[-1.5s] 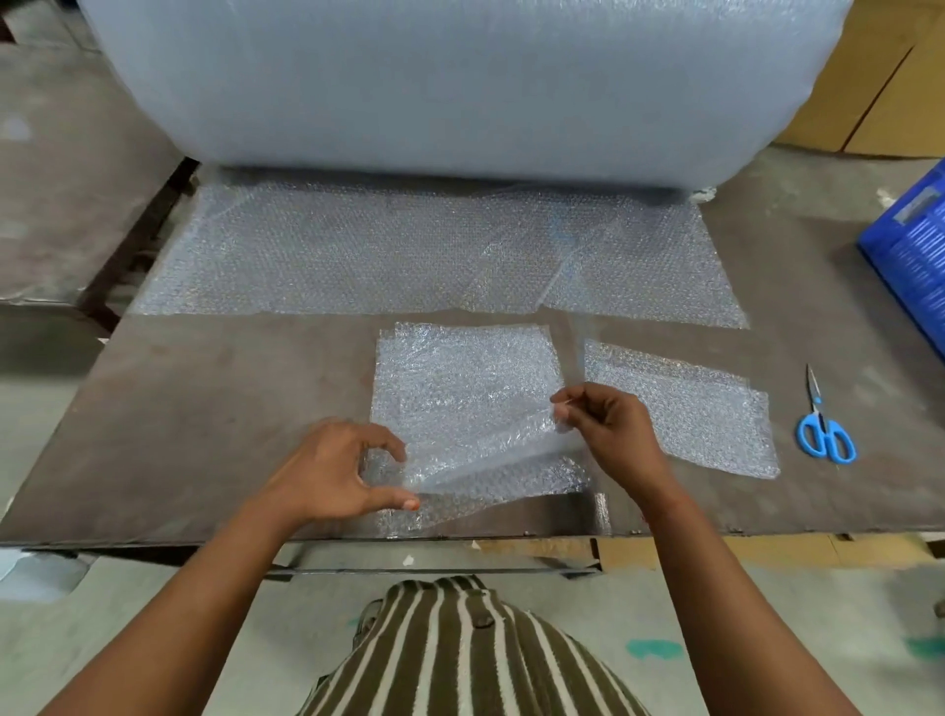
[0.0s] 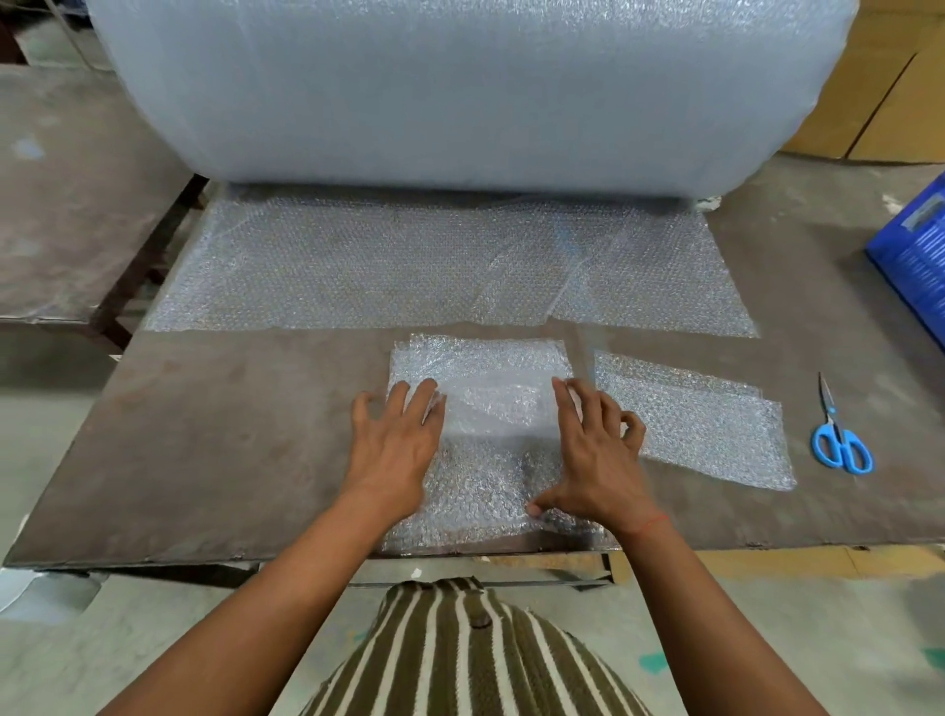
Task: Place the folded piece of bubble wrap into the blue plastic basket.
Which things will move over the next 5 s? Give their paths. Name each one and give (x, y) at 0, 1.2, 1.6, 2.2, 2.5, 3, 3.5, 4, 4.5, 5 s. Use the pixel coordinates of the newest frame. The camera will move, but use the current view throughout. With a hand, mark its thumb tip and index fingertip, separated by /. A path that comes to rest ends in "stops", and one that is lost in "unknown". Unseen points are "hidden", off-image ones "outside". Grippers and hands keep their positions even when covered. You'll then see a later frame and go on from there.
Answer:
bubble wrap sheet: (490, 402) (478, 374) (482, 370) (478, 344) (483, 303) (541, 330) (715, 331) (698, 418) (692, 415) (704, 418)
bubble wrap sheet: (475, 495) (475, 495) (475, 495) (475, 495) (475, 495) (475, 495) (475, 495) (475, 495) (475, 495) (526, 434)
left hand: (423, 484)/(437, 385) (457, 424)/(459, 349) (429, 410)/(462, 345) (438, 381)/(435, 389) (442, 399)/(435, 338) (478, 331)/(487, 333) (655, 347)/(658, 356) (651, 446)/(663, 398) (670, 439)/(650, 367) (516, 489)/(496, 422)
right hand: (521, 510)/(563, 378) (497, 428)/(500, 361) (517, 412)/(510, 360) (522, 391)/(532, 379) (507, 402)/(528, 314) (625, 348)/(609, 341) (860, 377)/(824, 332) (759, 466)/(761, 417) (685, 434)/(713, 384) (567, 531)/(550, 477)

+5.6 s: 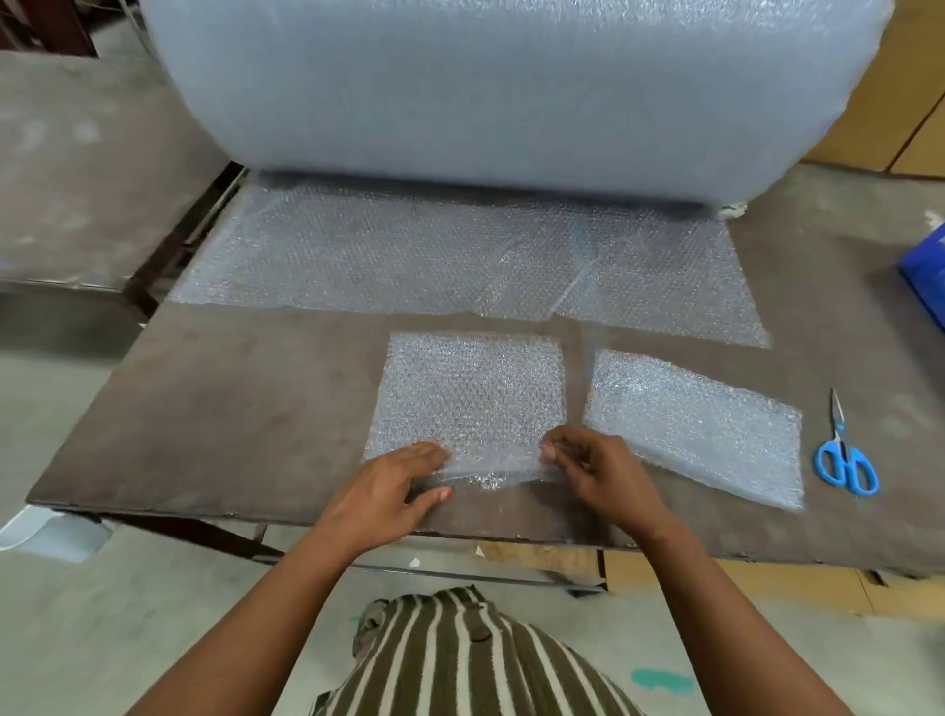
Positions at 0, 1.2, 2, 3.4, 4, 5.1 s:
bubble wrap sheet: (472, 409) (463, 392) (458, 356) (469, 308) (562, 326) (685, 422)
left hand: (446, 489)/(447, 449) (374, 398)/(358, 392) (420, 418)/(378, 327) (412, 389)/(400, 314) (467, 312)/(480, 302) (682, 459)/(664, 390)
right hand: (547, 450)/(544, 450) (523, 432)/(534, 393) (495, 412)/(523, 323) (512, 395)/(522, 316) (662, 342)/(649, 304) (713, 451)/(740, 411)

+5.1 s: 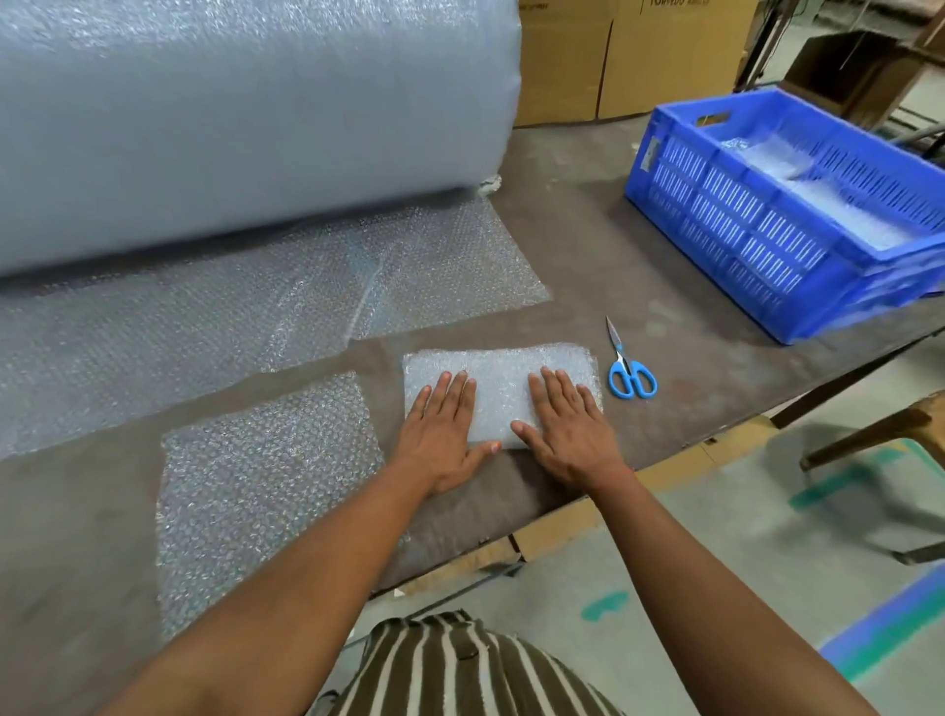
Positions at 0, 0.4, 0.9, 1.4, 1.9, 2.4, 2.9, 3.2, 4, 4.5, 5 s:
bubble wrap sheet: (502, 396) (492, 400) (457, 413) (457, 413) (457, 413) (457, 413) (457, 413) (457, 413) (457, 413) (457, 413) hidden
bubble wrap sheet: (266, 495) (266, 495) (270, 510) (264, 550) (245, 509) (255, 491) (248, 493) (248, 495) (257, 486) (351, 391) (506, 325)
left hand: (498, 437)/(469, 376) (447, 433)/(403, 369) (298, 629)/(238, 529) (170, 681)/(204, 639) (146, 544)/(138, 535) (157, 495)/(112, 467) (240, 518)/(206, 461) (245, 527)/(216, 465) (245, 534)/(224, 463) (245, 407)/(283, 376) (399, 366)/(436, 322)
right hand: (519, 419)/(536, 369) (455, 430)/(458, 378) (340, 595)/(326, 502) (384, 581)/(340, 574) (326, 461)/(324, 443) (333, 450)/(347, 410) (263, 504)/(278, 441) (256, 508)/(276, 444) (343, 501)/(328, 494) (458, 372)/(415, 353) (605, 370)/(564, 340)

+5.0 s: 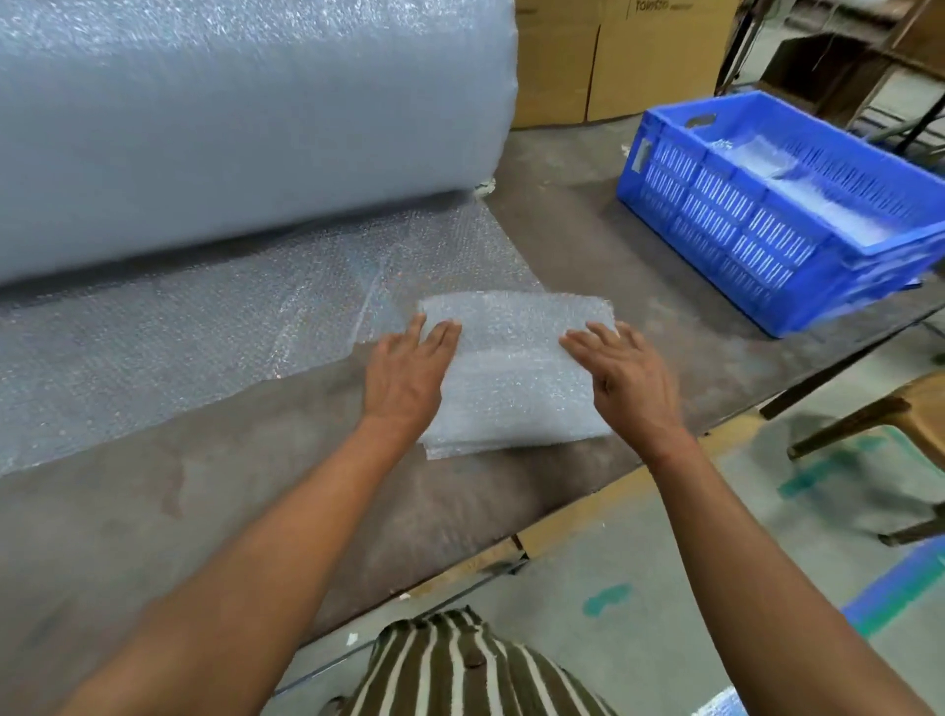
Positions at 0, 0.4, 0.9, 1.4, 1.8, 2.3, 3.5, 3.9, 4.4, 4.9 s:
bubble wrap sheet: (514, 325) (514, 390) (514, 385) (514, 392) (508, 384) (523, 348) (703, 252) (685, 277) stops
stack of folded bubble wrap: (514, 402) (514, 402) (514, 402) (514, 396) (508, 388) (522, 352) (700, 255) (682, 280) stops
left hand: (409, 368)/(444, 323) (485, 429)/(463, 366) (512, 430)/(501, 375) (501, 439)/(501, 372) (472, 442)/(498, 372) (454, 361)/(481, 320) (629, 249)/(666, 224) (637, 286)/(667, 245) (673, 286)/(674, 246) (689, 275)/(678, 250)
right hand: (611, 367)/(570, 338) (563, 421)/(556, 374) (518, 414)/(524, 370) (540, 452)/(544, 386) (575, 446)/(548, 398) (568, 387)/(546, 364) (719, 290)/(704, 273) (682, 321)/(693, 286) (663, 306)/(687, 285) (671, 296)/(696, 280)

